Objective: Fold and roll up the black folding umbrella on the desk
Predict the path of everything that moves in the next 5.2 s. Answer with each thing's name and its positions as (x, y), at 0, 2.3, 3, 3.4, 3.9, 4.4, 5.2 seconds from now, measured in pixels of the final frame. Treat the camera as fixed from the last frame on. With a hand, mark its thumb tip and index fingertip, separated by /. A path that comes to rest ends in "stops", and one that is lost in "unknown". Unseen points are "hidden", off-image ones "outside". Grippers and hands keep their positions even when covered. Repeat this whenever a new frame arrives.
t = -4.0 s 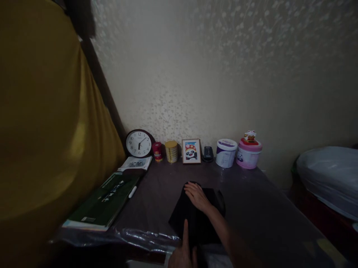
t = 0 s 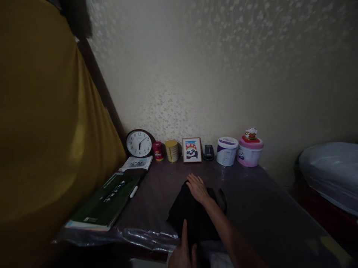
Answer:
black folding umbrella: (194, 211) (202, 215) (199, 214) (196, 214) (196, 215) (197, 215) (194, 213)
right hand: (188, 184)/(185, 179) (204, 252)/(202, 254) (213, 204)/(216, 212) (196, 192)/(196, 194) (184, 193)/(185, 198) (179, 196)/(179, 200) (184, 191)/(180, 190)

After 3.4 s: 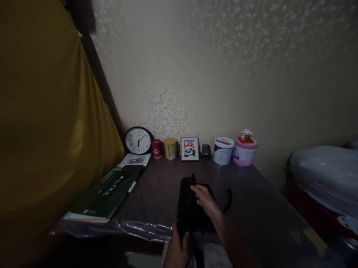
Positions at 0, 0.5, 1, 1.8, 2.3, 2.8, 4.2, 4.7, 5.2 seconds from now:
left hand: (186, 231)/(177, 221) (186, 235)/(177, 220) (187, 236)/(187, 215) (184, 235)/(182, 218) (185, 234)/(180, 221) (184, 235)/(173, 217) (184, 233)/(175, 217) (183, 233)/(174, 216) (185, 235)/(185, 212)
right hand: (193, 186)/(193, 189) (181, 188)/(182, 193) (176, 190)/(176, 194) (181, 186)/(177, 186) (176, 209)/(171, 211) (174, 215)/(172, 202) (196, 186)/(197, 183) (178, 190)/(180, 185) (176, 190)/(177, 185)

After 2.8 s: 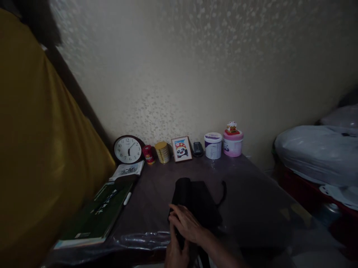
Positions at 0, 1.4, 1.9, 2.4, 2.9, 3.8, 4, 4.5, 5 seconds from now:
left hand: (185, 235)/(172, 220) (184, 233)/(174, 219) (183, 233)/(172, 219) (185, 235)/(183, 212) (182, 234)/(177, 219) (182, 233)/(176, 221) (183, 235)/(173, 222) (188, 239)/(174, 212) (186, 233)/(174, 215)
right hand: (171, 218)/(168, 205) (190, 185)/(191, 182) (174, 192)/(176, 186) (172, 192)/(173, 187) (177, 199)/(172, 201) (173, 201)/(170, 200) (173, 217)/(168, 220) (175, 227)/(171, 232) (194, 197)/(191, 196)

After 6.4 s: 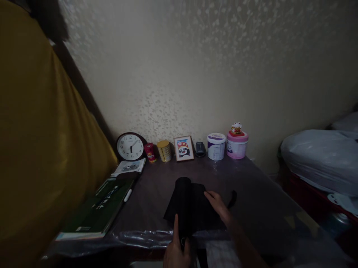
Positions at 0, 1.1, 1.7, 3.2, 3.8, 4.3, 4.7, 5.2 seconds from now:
black folding umbrella: (188, 207) (185, 207) (184, 209) (184, 207) (185, 207) (182, 208) stops
right hand: (205, 192)/(203, 194) (180, 185)/(182, 182) (171, 192)/(173, 192) (170, 212)/(164, 214) (203, 194)/(202, 195) (189, 190)/(189, 189) (177, 190)/(180, 185) (172, 197)/(170, 194)

